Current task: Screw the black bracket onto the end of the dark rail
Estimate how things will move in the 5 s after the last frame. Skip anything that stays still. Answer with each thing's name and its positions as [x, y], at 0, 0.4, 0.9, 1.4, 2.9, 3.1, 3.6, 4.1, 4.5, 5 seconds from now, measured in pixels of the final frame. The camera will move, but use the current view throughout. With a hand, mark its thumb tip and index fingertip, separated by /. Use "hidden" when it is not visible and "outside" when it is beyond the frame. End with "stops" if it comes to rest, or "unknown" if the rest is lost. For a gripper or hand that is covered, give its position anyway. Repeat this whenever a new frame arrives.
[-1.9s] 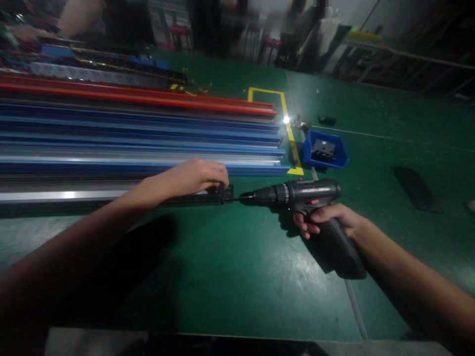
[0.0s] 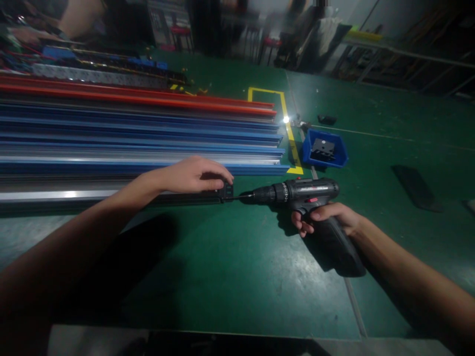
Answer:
left hand: [222, 185]/[232, 184] [224, 187]/[224, 192] stops

